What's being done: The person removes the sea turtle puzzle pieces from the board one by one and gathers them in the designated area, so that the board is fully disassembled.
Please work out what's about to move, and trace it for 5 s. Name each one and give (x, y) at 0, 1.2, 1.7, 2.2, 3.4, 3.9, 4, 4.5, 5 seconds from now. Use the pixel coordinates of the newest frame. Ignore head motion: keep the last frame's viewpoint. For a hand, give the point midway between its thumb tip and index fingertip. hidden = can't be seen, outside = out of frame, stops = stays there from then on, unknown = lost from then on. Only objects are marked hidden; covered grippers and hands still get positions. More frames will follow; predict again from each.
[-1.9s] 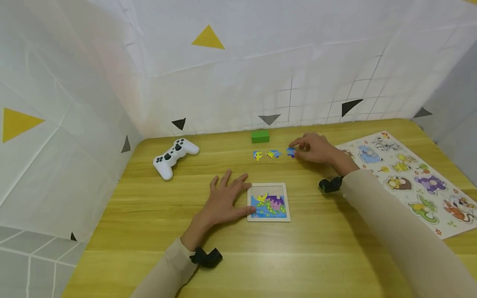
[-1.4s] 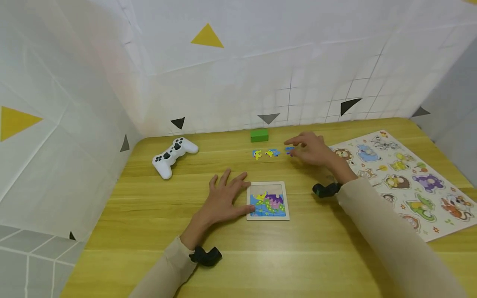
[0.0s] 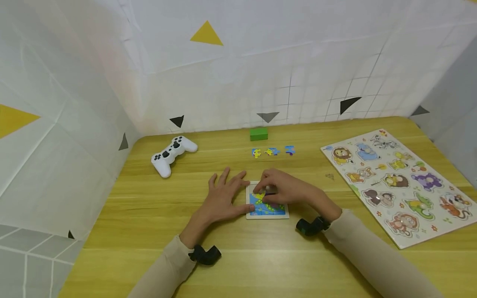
blue and yellow puzzle piece: (256, 198) (256, 198) (256, 198) (256, 196) (263, 173) (261, 169) stops
right hand: (264, 198) (264, 198) (261, 198) (260, 195) (268, 171) (267, 166) stops

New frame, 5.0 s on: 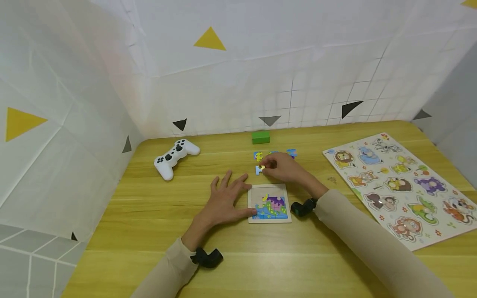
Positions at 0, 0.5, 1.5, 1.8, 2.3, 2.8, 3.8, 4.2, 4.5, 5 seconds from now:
right hand: (266, 169) (266, 169) (265, 168) (267, 166) (272, 176) (273, 194) (273, 201) (273, 201) (272, 201) (270, 204)

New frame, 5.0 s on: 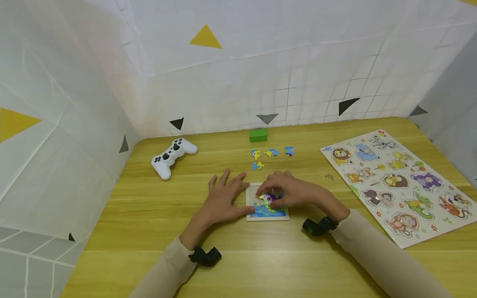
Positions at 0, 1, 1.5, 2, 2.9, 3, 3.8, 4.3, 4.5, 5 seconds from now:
green, yellow and purple puzzle piece: (266, 199) (267, 200) (266, 194) (273, 179) (272, 168) stops
right hand: (268, 202) (269, 202) (270, 193) (277, 178) (276, 168) (276, 168) (278, 164) (280, 176) (281, 182) (281, 196)

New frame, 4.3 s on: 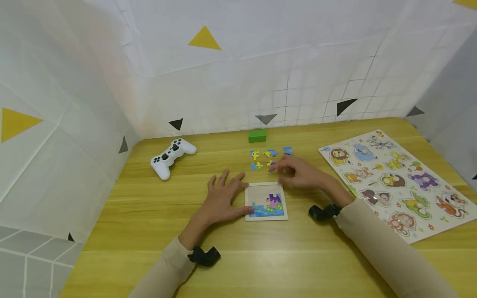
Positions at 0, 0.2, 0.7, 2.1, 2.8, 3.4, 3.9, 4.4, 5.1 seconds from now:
purple and pink puzzle piece: (275, 199) (275, 199) (275, 199) (275, 200) (275, 199) (275, 198) (277, 191) (287, 176) (291, 168)
right hand: (279, 176) (279, 182) (280, 196) (280, 200) (279, 201) (279, 201) (281, 193) (291, 179) (294, 169)

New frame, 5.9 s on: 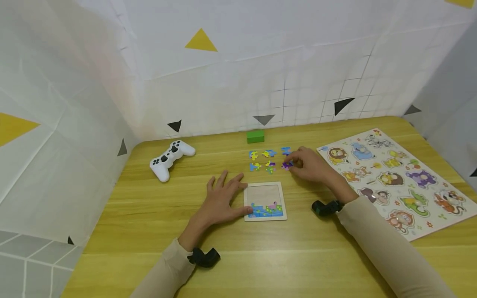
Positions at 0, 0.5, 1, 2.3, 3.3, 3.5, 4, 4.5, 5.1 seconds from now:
right hand: (293, 167) (294, 165) (277, 185) (260, 213) stops

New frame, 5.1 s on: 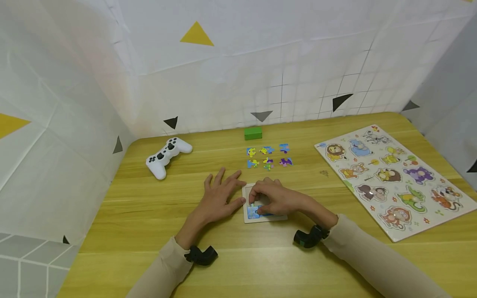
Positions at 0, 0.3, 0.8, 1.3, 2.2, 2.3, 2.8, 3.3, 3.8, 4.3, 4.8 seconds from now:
light blue corner puzzle piece: (253, 212) (253, 212) (252, 212) (251, 208) (258, 181) (257, 179) (256, 176) (254, 178) stops
right hand: (260, 210) (260, 209) (257, 208) (257, 205) (264, 177) (263, 175) (260, 172) (256, 178) (255, 180) (254, 180) (267, 167)

